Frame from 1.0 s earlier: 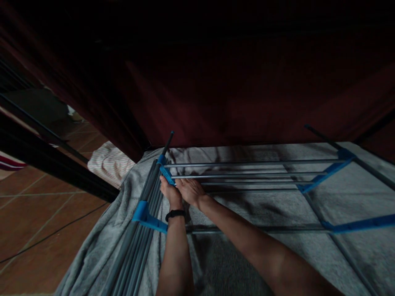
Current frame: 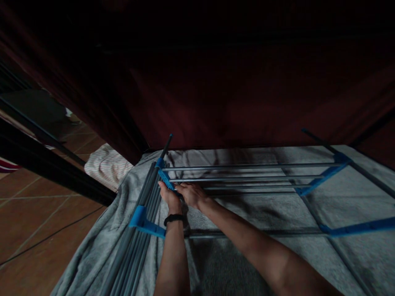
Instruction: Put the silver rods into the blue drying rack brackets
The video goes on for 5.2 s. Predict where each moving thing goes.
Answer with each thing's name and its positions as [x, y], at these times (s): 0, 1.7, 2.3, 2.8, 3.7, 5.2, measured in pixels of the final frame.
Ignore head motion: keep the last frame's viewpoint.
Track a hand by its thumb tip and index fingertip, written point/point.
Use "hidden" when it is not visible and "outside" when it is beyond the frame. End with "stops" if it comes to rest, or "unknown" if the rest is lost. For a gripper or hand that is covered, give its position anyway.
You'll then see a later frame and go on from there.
drying rack frame with blue brackets: [247, 232] [239, 227] stops
silver rod: [236, 192] [228, 190] stops
right hand: [177, 192]/[172, 193] [310, 194]/[313, 183] [297, 197]/[295, 190] [298, 195]/[297, 194] stops

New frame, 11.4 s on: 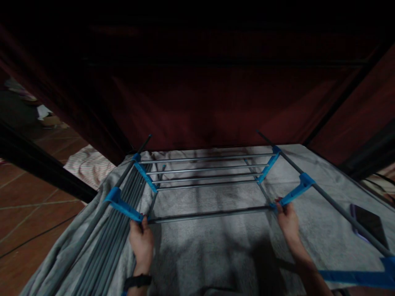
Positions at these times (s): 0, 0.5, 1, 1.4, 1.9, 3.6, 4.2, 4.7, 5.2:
drying rack frame with blue brackets: [211, 214] [214, 196] stops
silver rod: [208, 184] [210, 173] stops
left hand: [145, 218]/[143, 221] [153, 199]/[153, 202] [155, 198]/[155, 199] [164, 218]/[162, 215] [152, 219]/[148, 208] unknown
right hand: [277, 203]/[277, 202] [273, 187]/[274, 188] [272, 189]/[271, 188] [256, 224]/[252, 212] [251, 233]/[243, 223] [250, 231]/[242, 222] [249, 231]/[241, 221] stops

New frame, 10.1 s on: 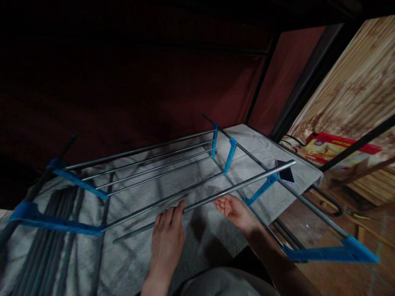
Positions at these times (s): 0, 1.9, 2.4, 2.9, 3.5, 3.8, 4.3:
silver rod: [196, 206] [180, 218] [180, 216] [193, 213] [194, 213] [194, 213] [191, 213]
right hand: [218, 198]/[219, 195] [227, 190]/[231, 193] [228, 190]/[231, 191] [232, 193]/[234, 194] [232, 195]/[234, 195] stops

